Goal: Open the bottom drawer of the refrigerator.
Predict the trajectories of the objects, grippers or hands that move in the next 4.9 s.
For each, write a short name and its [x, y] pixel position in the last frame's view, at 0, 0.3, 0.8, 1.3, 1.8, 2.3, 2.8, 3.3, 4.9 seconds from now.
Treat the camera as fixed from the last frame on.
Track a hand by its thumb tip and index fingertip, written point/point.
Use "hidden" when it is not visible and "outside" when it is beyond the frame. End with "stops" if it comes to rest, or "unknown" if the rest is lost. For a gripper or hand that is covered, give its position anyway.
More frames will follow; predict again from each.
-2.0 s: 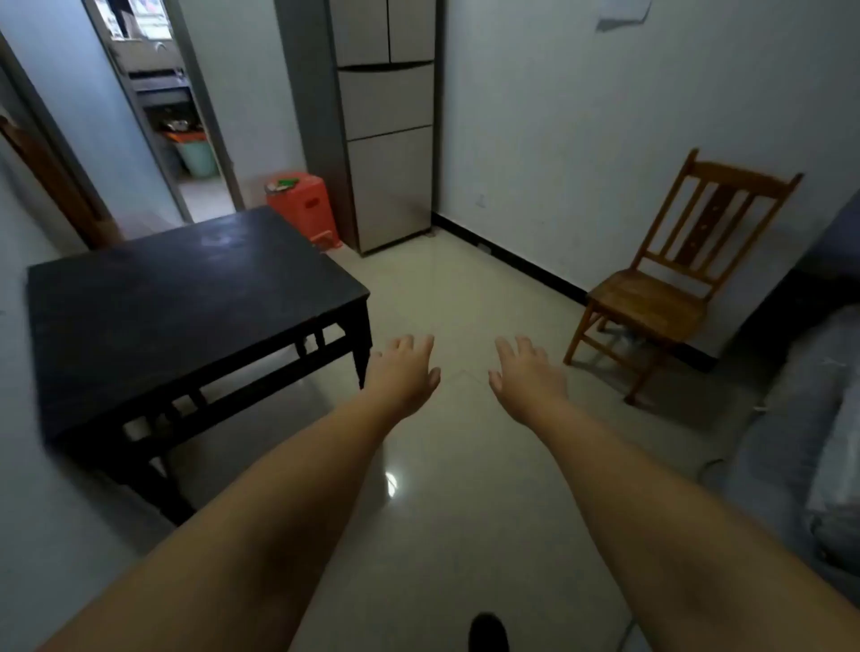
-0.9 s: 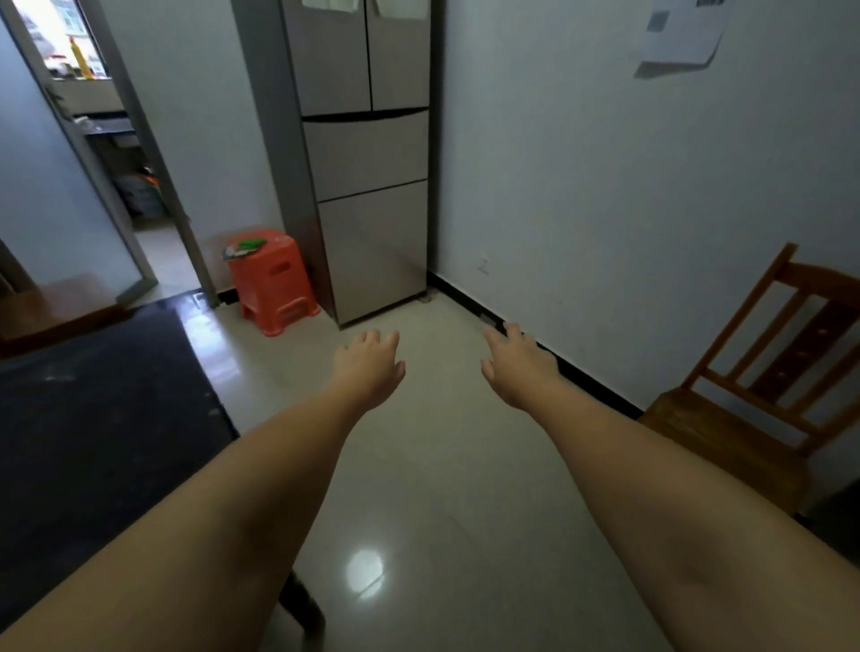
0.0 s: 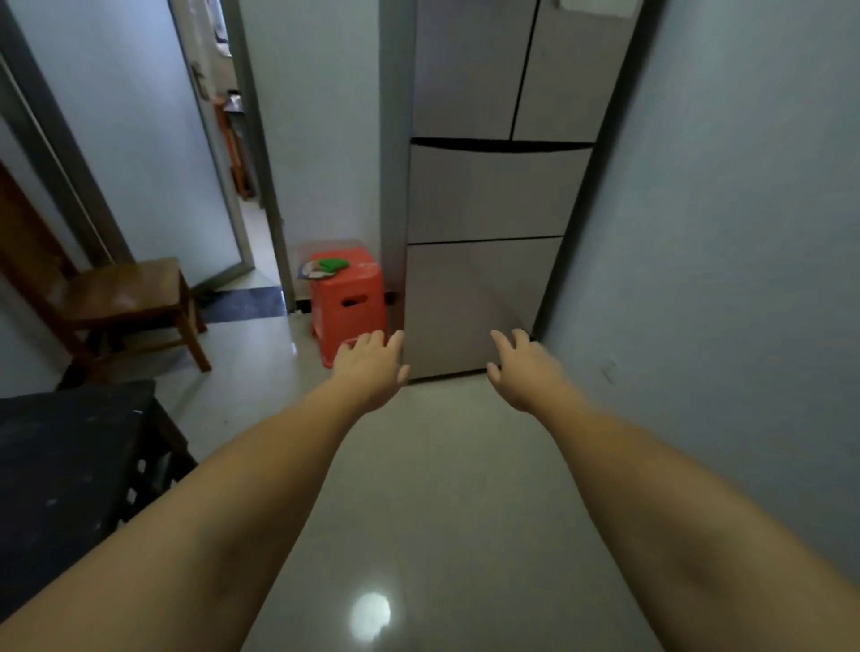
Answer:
middle refrigerator door: [493, 192] [493, 192] [493, 192] [493, 192] [490, 193] [505, 196] [535, 216] [587, 242] [615, 256]
left hand: [406, 365]/[398, 331] [393, 276]/[385, 255] [415, 212]/[408, 200] [418, 174]/[403, 171] [424, 159]/[412, 164] [447, 174]/[431, 178] [519, 203]/[522, 183] [607, 207]/[619, 190] [475, 190]/[474, 182]
right hand: [490, 361]/[496, 329] [464, 272]/[469, 251] [464, 198]/[467, 184] [438, 156]/[441, 142] [437, 160]/[442, 155] [462, 171]/[462, 164] [545, 185]/[544, 191] [635, 201]/[631, 206] [522, 196]/[521, 192]

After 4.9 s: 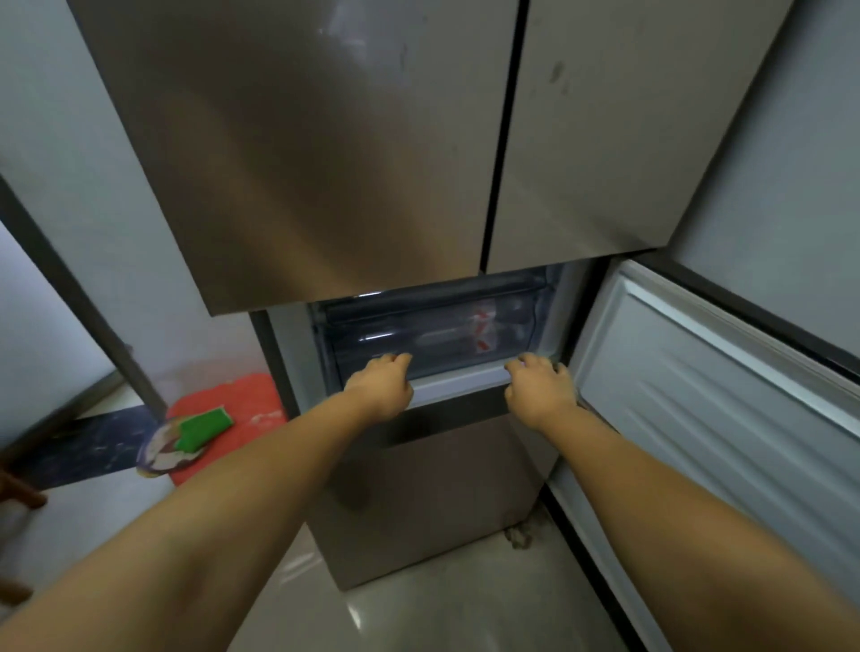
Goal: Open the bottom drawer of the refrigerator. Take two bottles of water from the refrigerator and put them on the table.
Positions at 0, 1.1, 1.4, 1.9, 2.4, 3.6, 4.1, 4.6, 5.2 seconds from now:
clear plastic drawer: [433, 336] [440, 328] [449, 339] [462, 372] [474, 400] [444, 397] stops
left hand: [407, 381]/[407, 349] [376, 323]/[391, 311] [376, 334]/[376, 335] [395, 388]/[409, 382] [414, 449]/[416, 434] [463, 340]/[468, 346] [467, 359]/[454, 342] [465, 357]/[447, 335] [483, 337]/[463, 342]
right hand: [513, 382]/[510, 361] [496, 298]/[480, 299] [496, 307]/[482, 308] [518, 358]/[511, 357] [547, 403]/[537, 405] [540, 346]/[532, 350] unknown

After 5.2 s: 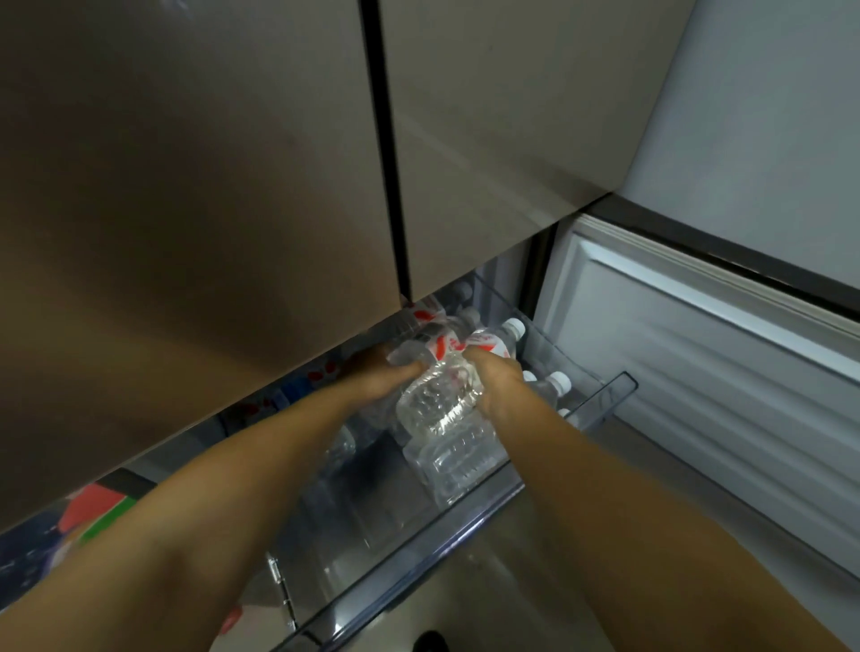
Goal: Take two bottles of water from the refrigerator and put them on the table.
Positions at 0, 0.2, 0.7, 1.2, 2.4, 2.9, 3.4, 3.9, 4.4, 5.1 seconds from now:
water bottle with red and white label: [430, 352] [426, 363] [509, 422] [647, 528] hidden hidden hidden hidden hidden hidden
water bottle with red and white label: [457, 379] [482, 370] [599, 396] [759, 467] hidden hidden hidden hidden hidden hidden
left hand: [433, 359]/[408, 362] [420, 353]/[427, 374] [515, 397]/[546, 413] [645, 484]/[636, 470] unknown
right hand: [457, 346]/[483, 361] [491, 324]/[477, 345] [613, 332]/[554, 352] [739, 440]/[725, 409] unknown

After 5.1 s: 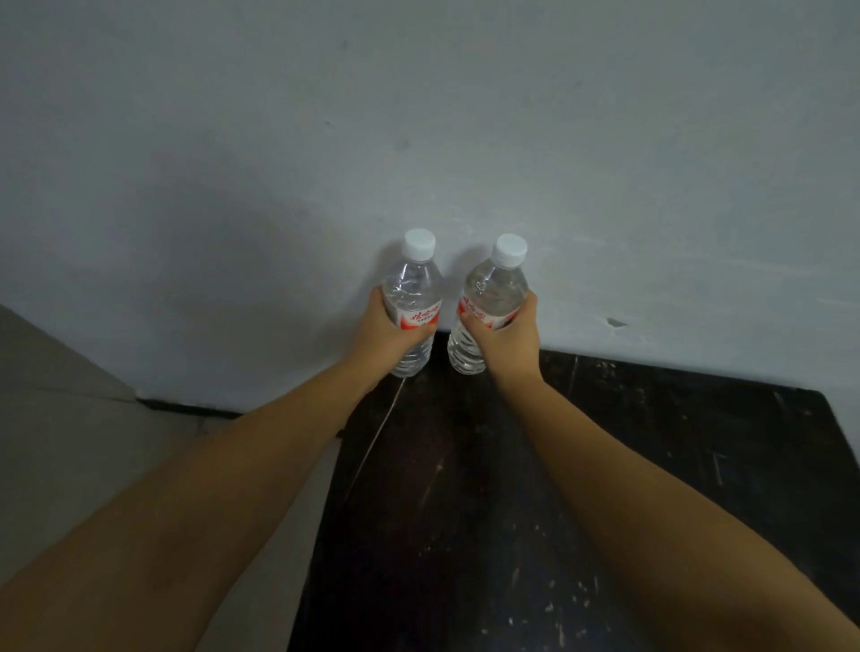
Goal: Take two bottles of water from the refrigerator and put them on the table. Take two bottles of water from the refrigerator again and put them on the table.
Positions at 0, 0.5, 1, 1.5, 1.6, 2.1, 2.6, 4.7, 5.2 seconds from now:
water bottle with red and white label: [488, 305] [472, 301] [463, 304] stops
left hand: [439, 330]/[406, 291] [441, 326]/[406, 294] [424, 357]/[369, 311] [624, 603]/[615, 535] outside/[676, 617] unknown
right hand: [461, 313]/[503, 284] [448, 323]/[489, 286] [493, 370]/[540, 317] outside/[727, 622] outside unknown

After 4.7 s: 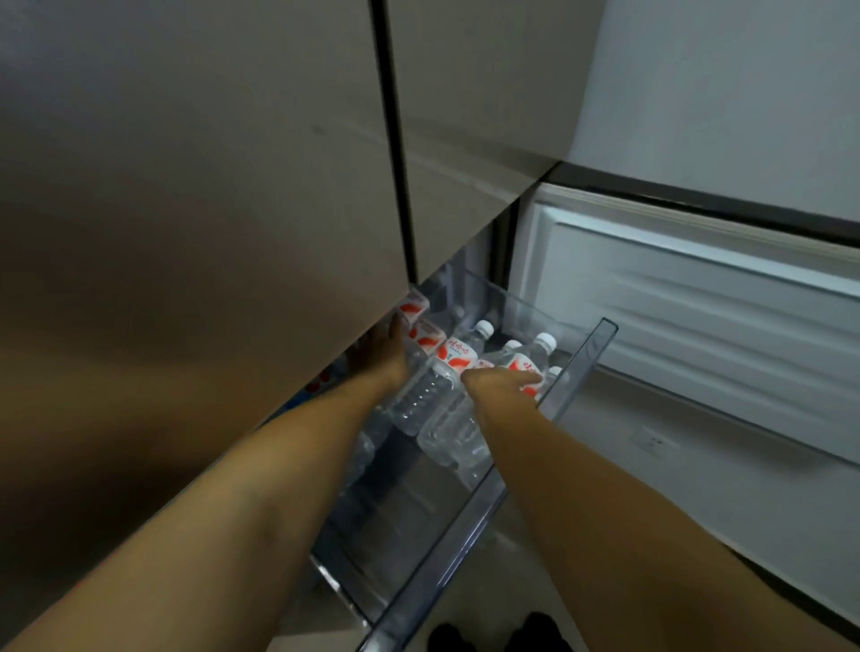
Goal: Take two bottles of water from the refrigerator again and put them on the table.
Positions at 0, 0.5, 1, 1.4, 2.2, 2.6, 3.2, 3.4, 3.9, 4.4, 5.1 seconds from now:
water bottle with red and white label: hidden hidden [434, 320] [484, 350] [680, 564] outside hidden hidden hidden hidden hidden
water bottle with red and white label: hidden hidden [476, 374] [553, 342] [660, 436] [559, 599] hidden hidden hidden hidden hidden

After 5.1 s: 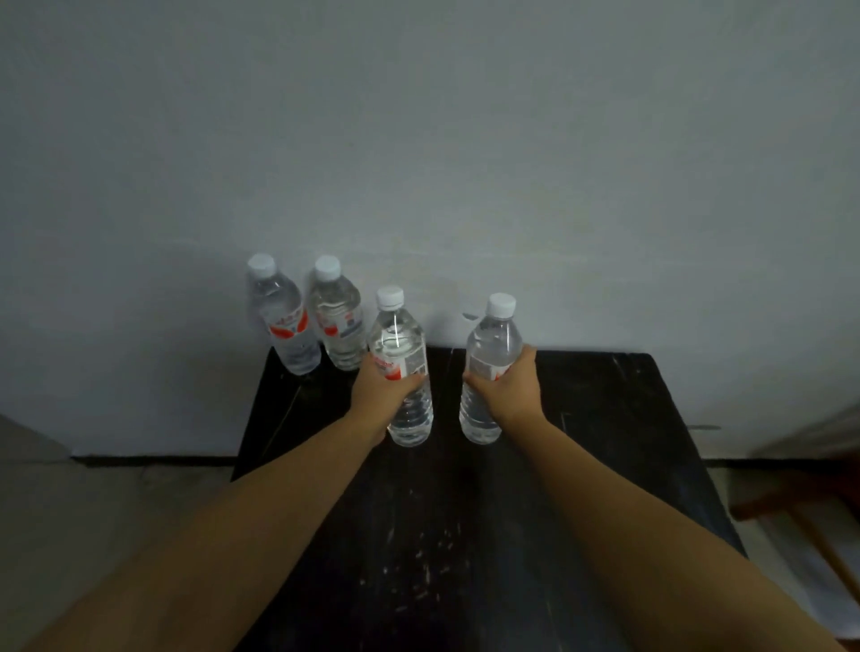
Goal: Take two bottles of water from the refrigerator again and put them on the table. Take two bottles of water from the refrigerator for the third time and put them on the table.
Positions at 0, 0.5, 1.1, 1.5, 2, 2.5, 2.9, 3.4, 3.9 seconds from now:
water bottle with red and white label: [400, 367] [397, 313] [398, 311] [399, 319] [399, 319] hidden hidden hidden hidden
water bottle with red and white label: [489, 370] [469, 324] [458, 323] [455, 309] [455, 309] [455, 309] hidden hidden hidden
left hand: [429, 381]/[400, 357] [418, 329]/[386, 301] [423, 341]/[398, 322] [434, 457]/[424, 420] outside/[509, 640] outside unknown
right hand: [465, 375]/[506, 345] [445, 323]/[481, 299] [442, 341]/[483, 309] [478, 467]/[479, 433] outside outside unknown

